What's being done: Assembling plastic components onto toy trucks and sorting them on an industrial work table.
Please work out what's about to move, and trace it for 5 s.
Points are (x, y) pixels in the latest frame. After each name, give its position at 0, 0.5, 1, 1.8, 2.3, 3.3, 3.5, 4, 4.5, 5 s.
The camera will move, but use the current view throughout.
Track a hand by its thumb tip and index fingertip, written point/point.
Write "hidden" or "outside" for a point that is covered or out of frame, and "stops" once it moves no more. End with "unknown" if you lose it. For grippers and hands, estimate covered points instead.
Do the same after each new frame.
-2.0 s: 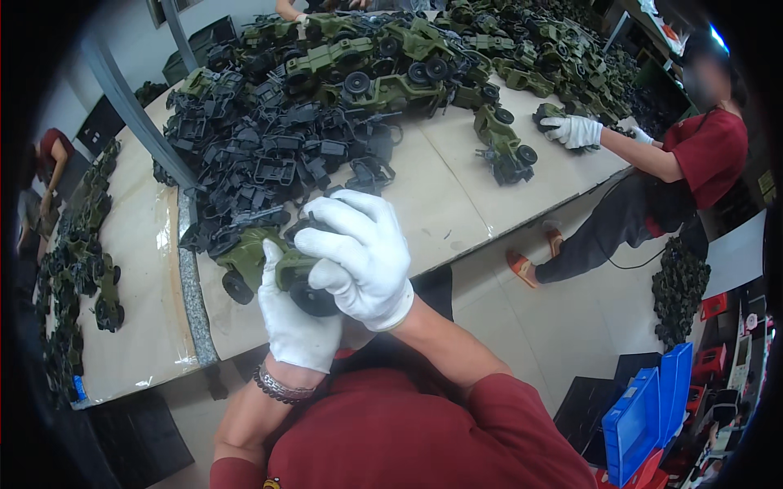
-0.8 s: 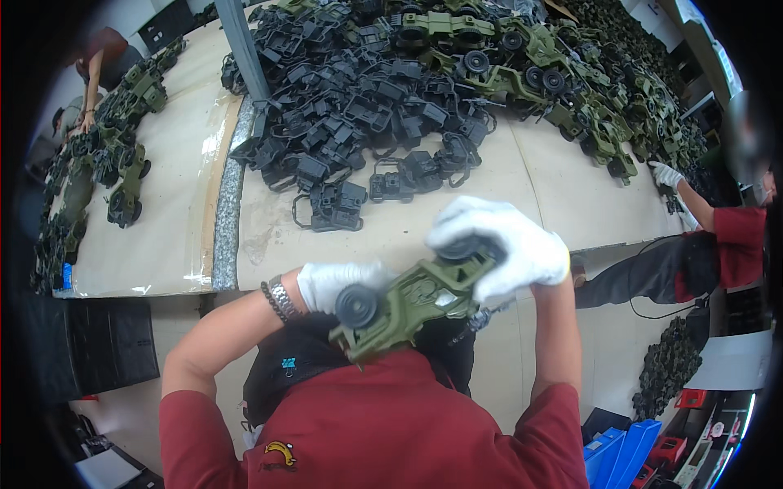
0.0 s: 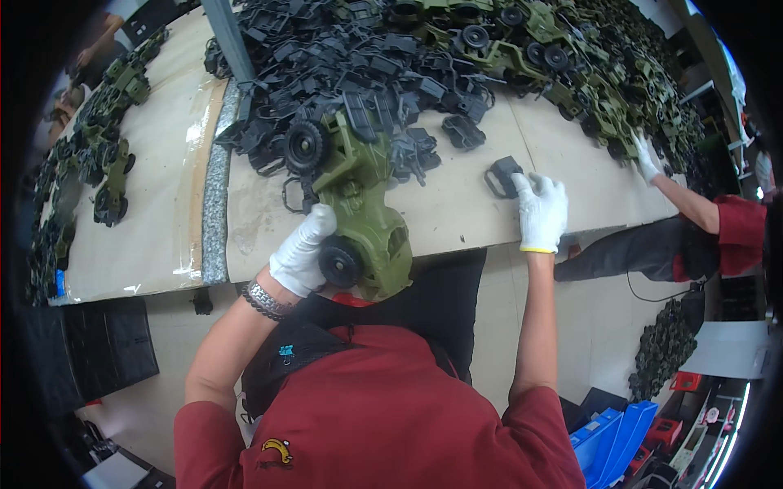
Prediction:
green toy truck: (357, 205) (371, 171) (389, 164) (330, 149) (330, 169) (230, 155) (124, 107) (96, 111) hidden hidden
green toy truck: hidden hidden hidden hidden hidden (496, 39) (496, 39) (484, 35) (515, 30) (527, 123)
dark grey plastic seat part: (503, 177) (509, 176) (446, 218) (450, 210) (420, 226) (294, 134) hidden hidden hidden hidden
left hand: (326, 211)/(380, 187) (329, 165)/(400, 161) (363, 190)/(400, 134) (384, 192)/(380, 161) (395, 205)/(387, 175) (206, 131)/(247, 128) (98, 131)/(128, 119) (334, 171)/(329, 154) (381, 203)/(377, 183) (456, 154)/(449, 129)
right hand: (518, 184)/(539, 170) (489, 199)/(500, 155) (442, 223)/(432, 167) (400, 246)/(436, 159) (386, 271)/(412, 175) (343, 132)/(359, 69) (497, 51)/(488, 30) (503, 39)/(488, 33) (544, 30)/(542, 18) (524, 120)/(510, 102)

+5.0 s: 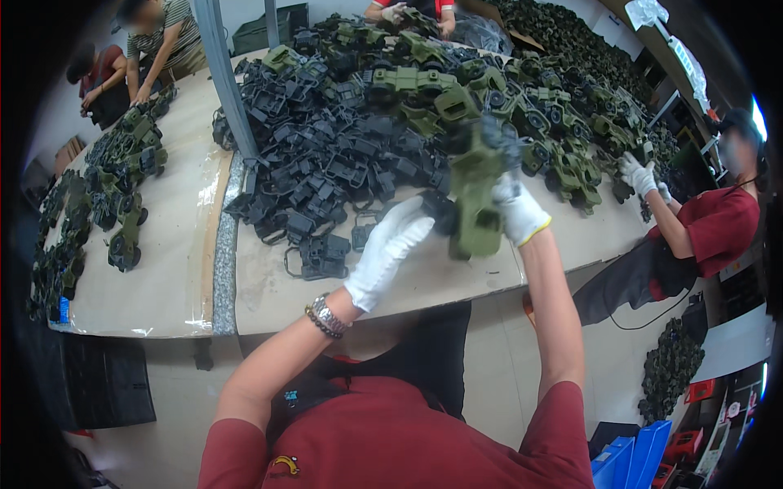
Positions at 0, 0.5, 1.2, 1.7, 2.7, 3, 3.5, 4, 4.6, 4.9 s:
green toy truck: (477, 189) (374, 253) (376, 251) (358, 233) (351, 233) (352, 234) (338, 252) (139, 159) hidden hidden
green toy truck: hidden (455, 149) (455, 149) (455, 149) (455, 149) (455, 149) (455, 149) (450, 152) (472, 189) (338, 213)
dark grey plastic seat part: (430, 207) (425, 210) (469, 239) (421, 274) (415, 278) (409, 277) (365, 235) hidden hidden hidden
left hand: (423, 223)/(419, 201) (362, 247)/(393, 239) (378, 251)/(387, 243) (380, 253)/(381, 238) (387, 265)/(381, 244) (373, 248)/(371, 226) (317, 238)/(357, 232) (162, 180)/(163, 172) (454, 288)/(451, 254) (349, 222)/(340, 197)
right hand: (483, 184)/(471, 170) (429, 219)/(429, 197) (463, 246)/(464, 217) (398, 296)/(418, 238) (392, 311)/(414, 249) (382, 317)/(403, 239) (346, 299)/(360, 239) (447, 135)/(436, 111) (521, 181)/(526, 169) (450, 196)/(460, 180)

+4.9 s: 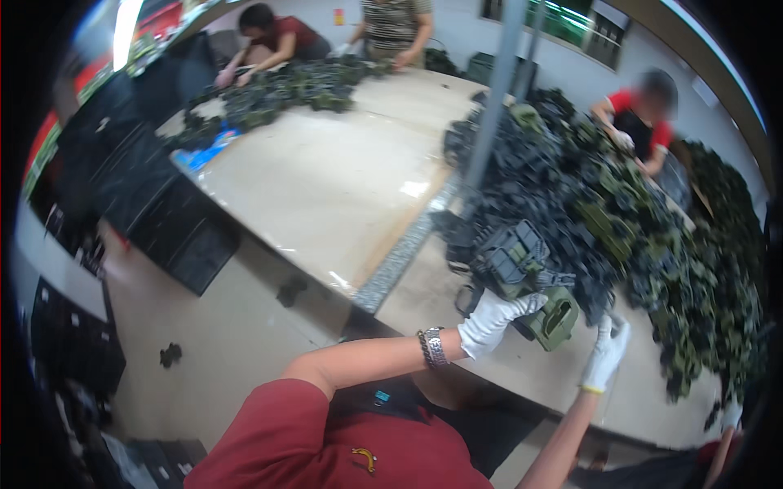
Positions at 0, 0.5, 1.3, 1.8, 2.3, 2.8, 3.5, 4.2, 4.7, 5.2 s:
green toy truck: (531, 284) (482, 313) (497, 311) (499, 314) (502, 315) (479, 305) (383, 166) (350, 147) stops
green toy truck: hidden hidden hidden hidden hidden (612, 226) (612, 226) (631, 245) (478, 291) (482, 310)
dark grey plastic seat part: hidden (608, 326) (533, 365) (529, 372) (525, 374) (526, 324) hidden hidden hidden hidden
dark grey plastic seat part: hidden hidden hidden hidden hidden hidden hidden hidden (604, 292) (593, 365)
left hand: (537, 297)/(537, 272) (477, 297)/(489, 290) (511, 328)/(512, 309) (511, 338)/(509, 310) (503, 365)/(516, 331) (477, 282)/(508, 300) (354, 157)/(391, 159) (544, 279)/(547, 285) (488, 284)/(502, 284) (486, 316)/(495, 305)
right hand: (598, 319)/(609, 310) (606, 329)/(619, 310) (507, 382)/(539, 344) (501, 390)/(536, 352) (494, 394)/(524, 359) (455, 381)/(530, 326) (600, 231)/(635, 215) (619, 284)/(639, 255) (601, 287)/(624, 278) (604, 345)/(598, 342)

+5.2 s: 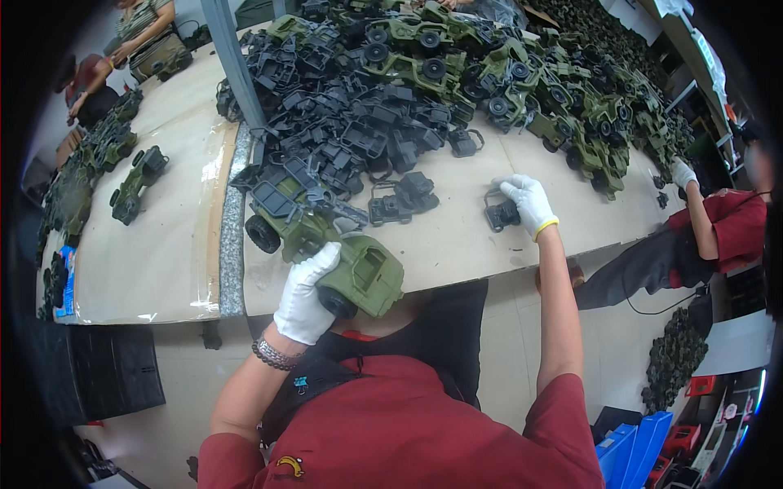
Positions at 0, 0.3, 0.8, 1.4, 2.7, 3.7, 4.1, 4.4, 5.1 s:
green toy truck: (328, 242) (332, 229) (329, 234) (334, 232) (133, 162) stops
green toy truck: (416, 68) (416, 68) (416, 68) (416, 68) (406, 62) (317, 244) (316, 243) (330, 228) (295, 241)
dark grey plastic seat part: (502, 213) (494, 206) (406, 278) (407, 280) hidden hidden hidden hidden hidden
dark grey plastic seat part: (465, 142) (465, 142) (465, 142) (465, 142) hidden (467, 142) (493, 180) (489, 190) (374, 271)
left hand: (333, 247)/(340, 227) (342, 228)/(355, 215) (362, 264)/(361, 235) (360, 312)/(374, 240) (231, 206)/(235, 197) (284, 238)/(351, 197) (282, 228)/(333, 203) (315, 228)/(338, 193) (348, 248)/(335, 214)
right hand: (501, 188)/(493, 188) (479, 218)/(491, 190) (385, 311)/(392, 246) (386, 325)/(390, 254) (422, 85)/(434, 70) (461, 142)/(479, 124) (500, 184)/(490, 161) (473, 200)/(483, 175) (391, 295)/(386, 239)

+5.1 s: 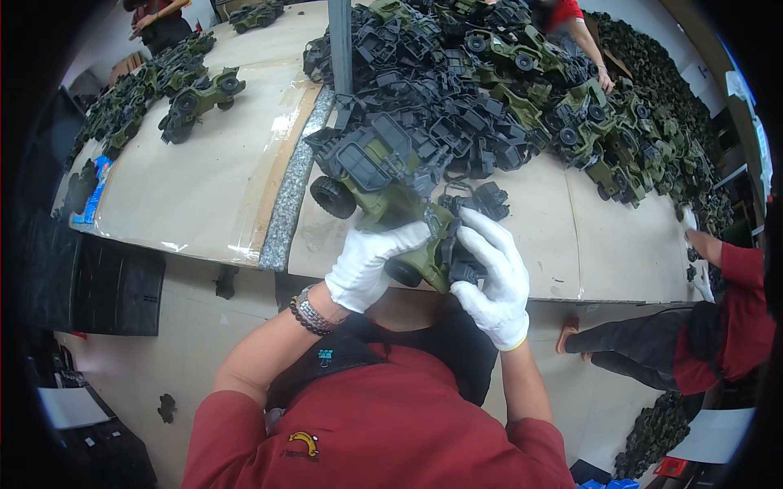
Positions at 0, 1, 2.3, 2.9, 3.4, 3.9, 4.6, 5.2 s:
green toy truck: (391, 205) (386, 216) (265, 79) stops
green toy truck: (520, 112) (520, 112) (545, 117) (517, 210) (375, 266) (386, 246) (401, 209) (384, 223)
dark grey plastic seat part: (462, 254) (485, 225) hidden hidden hidden hidden hidden hidden
dark grey plastic seat part: hidden hidden (522, 164) (524, 167) (526, 169) (545, 229) (464, 262) (452, 264)
left hand: (421, 230)/(414, 195) (412, 201)/(431, 195) (381, 171)/(382, 163) (508, 215)/(521, 188) (364, 249)/(430, 259) (389, 222)/(418, 224) (421, 230)/(419, 211) (417, 243)/(415, 221)
right hand: (451, 285)/(462, 231) (452, 307)/(478, 217) (565, 123)/(578, 126) (568, 154)/(569, 137) (521, 172)/(535, 152) (564, 226)/(568, 210) (446, 288)/(457, 230) (442, 291)/(441, 243)

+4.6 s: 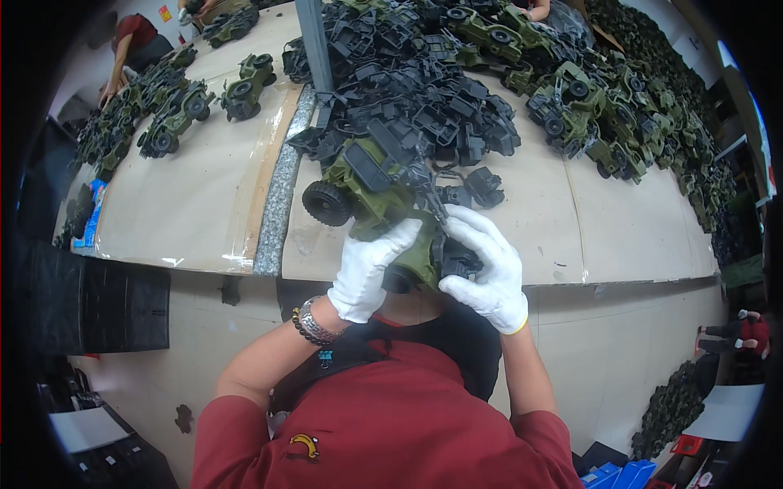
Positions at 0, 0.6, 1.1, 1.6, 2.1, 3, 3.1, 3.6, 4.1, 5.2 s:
green toy truck: (389, 205) (373, 221) (374, 215) (315, 182) (172, 125) stops
green toy truck: hidden hidden (601, 130) (601, 130) (578, 132) (404, 276) (387, 267) (384, 214) (400, 209) (395, 210)
dark grey plastic seat part: (456, 257) (444, 260) (448, 227) (372, 162) hidden hidden hidden hidden hidden hidden
dark grey plastic seat part: (485, 187) (485, 187) (485, 187) (485, 187) (485, 187) (484, 190) (480, 192) (516, 216) (470, 258) (431, 204)
left hand: (409, 227)/(407, 206) (406, 240)/(404, 217) (389, 196)/(436, 203) (304, 147)/(338, 159) (327, 155)/(327, 146) (405, 250)/(460, 273) (381, 233)/(431, 238) (389, 209)/(416, 201) (429, 236)/(427, 212) (369, 204)/(413, 205)
right hand: (438, 286)/(447, 223) (435, 288)/(430, 239) (387, 313)/(436, 225) (480, 158)/(523, 119) (582, 145)/(587, 148) (497, 200)/(489, 180) (483, 202)/(478, 180) (510, 240)/(514, 208) (449, 285)/(463, 224) (396, 270)/(440, 186)

